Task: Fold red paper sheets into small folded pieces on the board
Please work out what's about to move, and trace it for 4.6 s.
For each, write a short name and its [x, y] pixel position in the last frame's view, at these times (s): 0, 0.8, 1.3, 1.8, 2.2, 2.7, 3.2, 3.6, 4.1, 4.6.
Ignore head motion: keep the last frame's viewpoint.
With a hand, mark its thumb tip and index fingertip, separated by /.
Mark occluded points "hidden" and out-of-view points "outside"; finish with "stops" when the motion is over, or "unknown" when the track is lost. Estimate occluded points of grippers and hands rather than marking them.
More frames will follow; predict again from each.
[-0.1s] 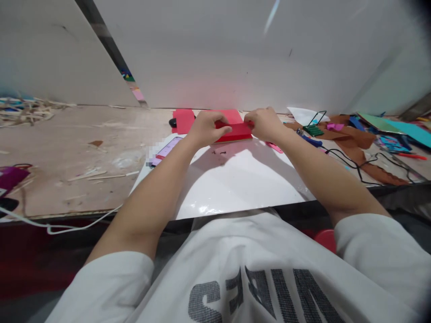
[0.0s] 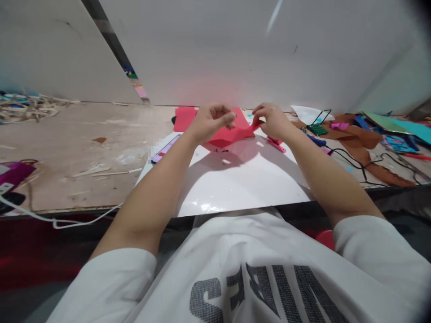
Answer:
red paper sheet: [233, 133] [267, 170] [261, 171] [247, 166] [242, 170] [244, 172] [243, 171] [244, 172] [241, 176] [241, 177]
left hand: [235, 115]/[233, 121] [245, 169]/[242, 153] [237, 161]/[240, 140] [229, 143]/[232, 136] [230, 143]/[233, 135] [245, 158]/[246, 148] [243, 157]/[245, 151] [247, 164]/[251, 153] [246, 166]/[250, 153] [248, 171]/[254, 157]
right hand: [263, 124]/[253, 127] [293, 152]/[286, 144] [272, 184]/[268, 188] [273, 184]/[273, 185] [262, 183]/[258, 187] [267, 179]/[257, 171] [273, 172]/[263, 165] [272, 174]/[263, 162] [269, 179]/[262, 165] [268, 180]/[262, 167]

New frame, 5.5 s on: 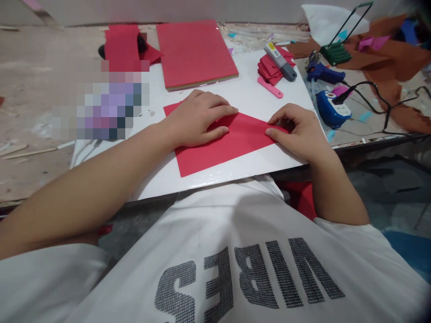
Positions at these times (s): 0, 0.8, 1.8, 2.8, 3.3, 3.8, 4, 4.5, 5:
left hand: [228, 130]/[238, 116] [226, 128]/[238, 114] [225, 127]/[238, 114] [237, 144]/[246, 128] [237, 143]/[246, 129] [237, 143]/[246, 127] [237, 140]/[246, 124] [234, 138]/[244, 123] [233, 133]/[244, 120]
right hand: [265, 130]/[265, 126] [259, 136]/[269, 128] [260, 137]/[270, 128] [266, 130]/[271, 129] [261, 130]/[273, 131] [263, 133]/[272, 131] [265, 134]/[272, 131] [272, 133]/[282, 133] [271, 134]/[282, 132]

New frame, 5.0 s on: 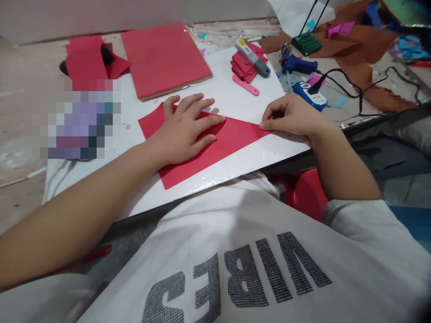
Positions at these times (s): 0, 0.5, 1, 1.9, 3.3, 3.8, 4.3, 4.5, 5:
left hand: [216, 135]/[226, 120] [220, 139]/[225, 118] [220, 141]/[225, 119] [221, 142]/[231, 130] [221, 138]/[231, 129] [216, 134]/[230, 127] [219, 139]/[229, 127] stops
right hand: [253, 131]/[264, 127] [254, 130]/[265, 127] [252, 130]/[265, 126] [259, 134]/[250, 137] stops

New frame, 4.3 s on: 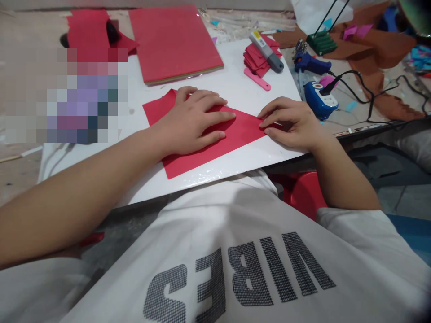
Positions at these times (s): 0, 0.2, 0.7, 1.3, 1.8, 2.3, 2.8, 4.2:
left hand: [227, 133]/[236, 122] [226, 133]/[236, 122] [226, 134]/[235, 121] [230, 142]/[236, 123] [228, 138]/[236, 122] [227, 137]/[236, 122] [227, 136]/[236, 121] [227, 134]/[233, 121]
right hand: [263, 133]/[257, 131] [263, 133]/[257, 131] [263, 133]/[257, 131] [264, 131]/[259, 130] [262, 127]/[261, 126] [262, 126]/[259, 124] [262, 125]/[259, 123] [267, 124]/[274, 124]

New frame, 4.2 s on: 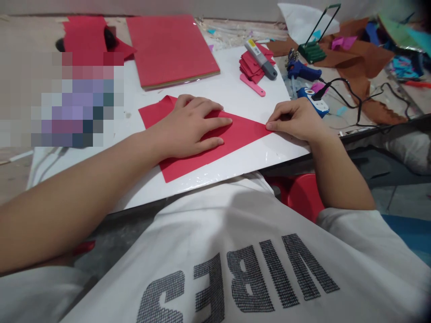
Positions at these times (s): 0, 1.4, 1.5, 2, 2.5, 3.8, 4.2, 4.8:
red paper sheet: [203, 138] [208, 139] [209, 137] [205, 138] [205, 138] [180, 20] outside [171, 27]
left hand: [224, 137]/[230, 124] [221, 139]/[224, 115] [218, 138]/[216, 107] [212, 136]/[189, 97] [212, 135]/[186, 97] [166, 55]/[167, 63] [107, 15]/[127, 38] [126, 18]/[133, 53]
right hand: [263, 127]/[269, 128] [225, 129]/[238, 113] [226, 129]/[239, 114] [202, 117]/[189, 109] [249, 127]/[232, 121] [212, 50]/[209, 45] [170, 98]/[157, 58] [202, 32]/[207, 29]

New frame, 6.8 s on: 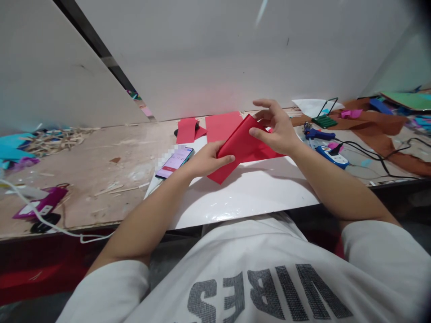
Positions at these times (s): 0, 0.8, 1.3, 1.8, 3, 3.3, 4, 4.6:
red paper sheet: [241, 145] [247, 131] [238, 125] [232, 128] [232, 148] [232, 149] [231, 146] [233, 134]
left hand: [239, 157]/[234, 154] [217, 129]/[210, 131] [214, 127]/[206, 123] [224, 142]/[224, 142] [232, 153]/[228, 150] [233, 153]/[231, 148] [235, 153]/[224, 147] [225, 149]/[227, 153]
right hand: [243, 132]/[246, 108] [267, 107]/[269, 106] [271, 115]/[266, 110] [236, 139]/[234, 127] [233, 152]/[226, 150] [231, 151]/[227, 150] [231, 148]/[228, 149] [237, 144]/[236, 148]

